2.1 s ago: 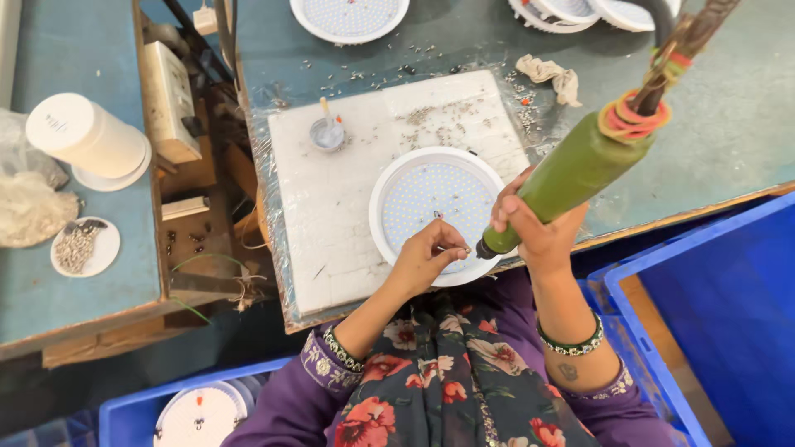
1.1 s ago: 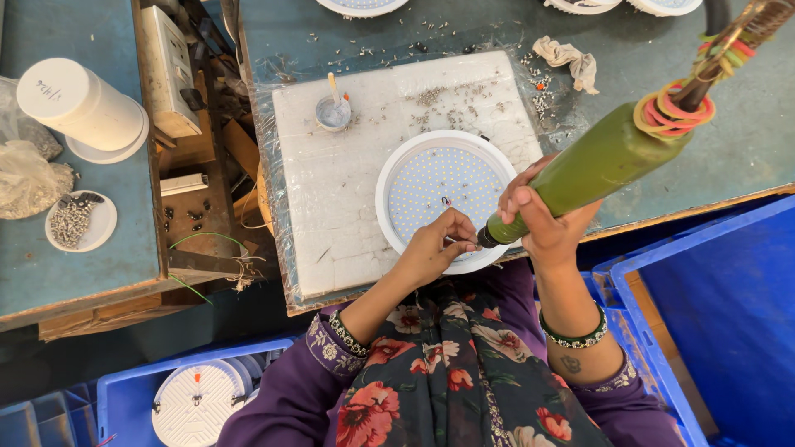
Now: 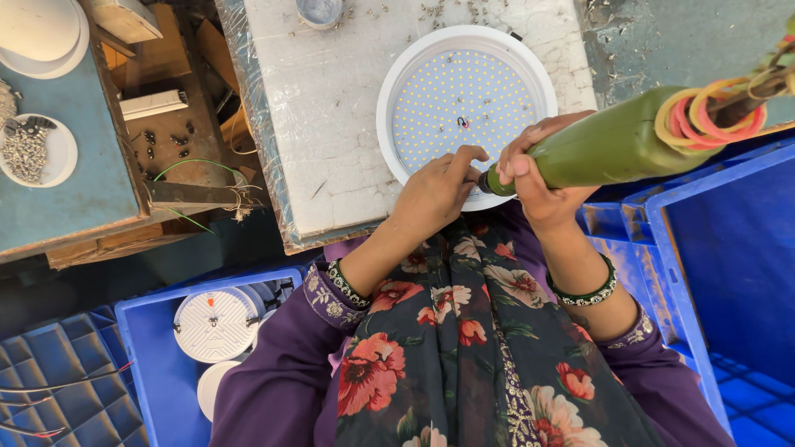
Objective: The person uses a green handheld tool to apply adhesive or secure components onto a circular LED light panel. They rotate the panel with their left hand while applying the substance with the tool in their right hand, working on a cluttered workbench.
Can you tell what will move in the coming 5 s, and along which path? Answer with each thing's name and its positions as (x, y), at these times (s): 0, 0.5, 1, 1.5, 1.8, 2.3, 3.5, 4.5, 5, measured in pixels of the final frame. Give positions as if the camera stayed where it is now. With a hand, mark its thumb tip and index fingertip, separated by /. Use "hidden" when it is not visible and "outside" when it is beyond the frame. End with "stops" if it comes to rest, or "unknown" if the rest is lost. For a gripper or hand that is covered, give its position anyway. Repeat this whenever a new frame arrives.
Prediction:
green electric screwdriver: (602, 147) (590, 163) (577, 150) (672, 65) (653, 87) (642, 63) (610, 76) (596, 78) (498, 59)
left hand: (473, 184)/(481, 155) (468, 216)/(483, 166) (469, 203)/(478, 157) (468, 102)/(467, 94) (468, 93)/(469, 89) (427, 142)/(435, 131) (451, 181)/(446, 141) (441, 173)/(432, 128) (412, 149)/(411, 103)
right hand: (517, 150)/(541, 131) (509, 164)/(536, 146) (507, 153)/(534, 136) (579, 95)/(595, 87) (562, 112)/(581, 96) (550, 101)/(563, 86) (514, 111)/(531, 91) (502, 107)/(521, 84) (427, 84)/(441, 84)

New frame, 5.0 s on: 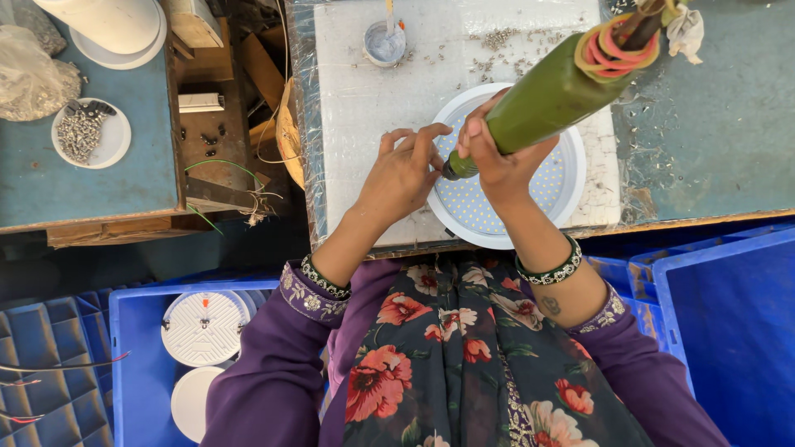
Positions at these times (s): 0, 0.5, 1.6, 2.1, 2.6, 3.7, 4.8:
green electric screwdriver: (542, 102) (524, 104) (499, 112) (653, 88) (659, 109) (642, 124) (633, 74)
left hand: (437, 173)/(446, 129) (435, 169)/(437, 133) (429, 155)/(418, 154) (435, 135)/(425, 120) (435, 142)/(428, 126) (438, 156)/(432, 139) (434, 130)/(430, 111)
right hand: (473, 113)/(484, 116) (461, 117)/(474, 116) (443, 129)/(463, 123) (571, 92)/(586, 96) (574, 112)/(589, 113) (560, 129)/(582, 120) (563, 81)/(574, 85)

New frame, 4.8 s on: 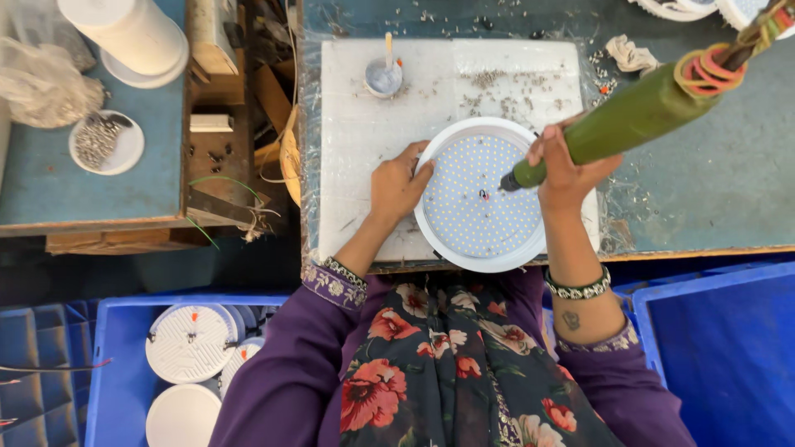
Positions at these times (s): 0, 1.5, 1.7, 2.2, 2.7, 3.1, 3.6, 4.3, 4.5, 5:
green electric screwdriver: (619, 122) (626, 128) (629, 96) (605, 107) (585, 134) (589, 117) (607, 158) (604, 163) (607, 183) (596, 199)
round white LED light panel: (486, 195) (496, 217) (494, 216) (495, 222) (497, 243) (497, 223) (500, 208) (501, 210) (502, 213) (504, 224)
left hand: (433, 162)/(430, 144) (441, 186)/(439, 165) (439, 186)/(436, 165) (440, 193)/(438, 171) (436, 219)/(433, 195) (437, 197)/(435, 175) (442, 177)/(437, 159) (445, 179)/(441, 163) (444, 182)/(441, 166) (445, 196)/(442, 180)
right hand: (554, 124)/(565, 128) (560, 127)/(580, 119) (571, 86)/(584, 86) (560, 91)/(572, 93) (548, 114)/(590, 107) (542, 102)/(593, 93) (528, 149)/(554, 150) (532, 154)/(564, 153) (524, 172)/(557, 167) (517, 194)/(539, 185)

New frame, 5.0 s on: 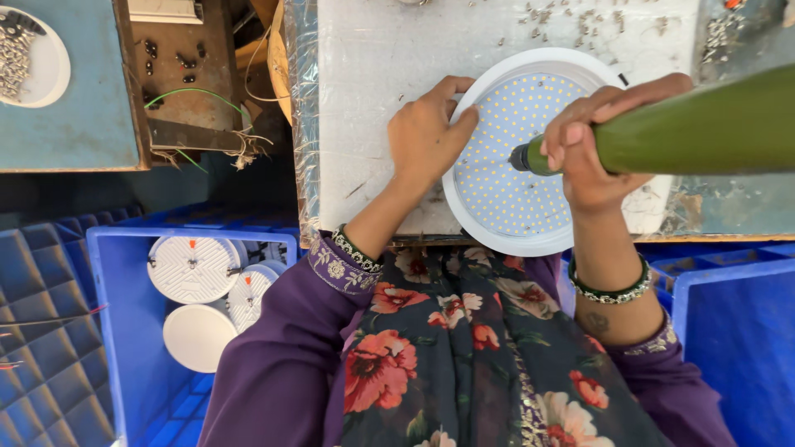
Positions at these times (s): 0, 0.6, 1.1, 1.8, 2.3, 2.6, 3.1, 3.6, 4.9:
green electric screwdriver: (677, 134) (705, 123) (712, 156) (690, 198) (718, 156) (716, 195) (707, 194) (694, 240) (770, 115)
round white LED light panel: (538, 151) (541, 132) (542, 127) (542, 139) (540, 107) (538, 102) (541, 109) (539, 117) (516, 137)
left hand: (471, 110)/(468, 88) (475, 84)/(474, 61) (473, 77)/(473, 56) (472, 93)/(473, 69) (469, 55)/(469, 33) (467, 50)/(468, 32) (470, 56)/(472, 34) (472, 67)/(473, 45) (447, 91)/(446, 71)
right hand: (568, 119)/(602, 108) (620, 91)/(677, 74) (649, 121)/(694, 119) (623, 151)/(668, 153) (641, 120)/(690, 115) (624, 158)/(666, 158) (632, 159)/(675, 157) (595, 183)/(645, 191) (709, 88)/(760, 73)

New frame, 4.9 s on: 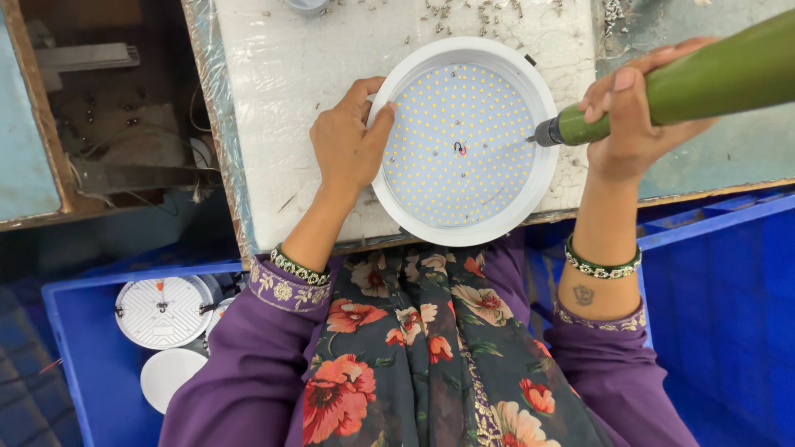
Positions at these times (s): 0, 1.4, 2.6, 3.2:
green electric screwdriver: (683, 89) (678, 20) (664, 61) (636, 85)
left hand: (390, 106)/(386, 88) (389, 100)/(385, 85) (406, 91)/(401, 75) (403, 105)/(398, 88)
right hand: (626, 72)/(667, 52) (560, 51)/(594, 34) (569, 64)/(604, 54) (545, 87)/(577, 75)

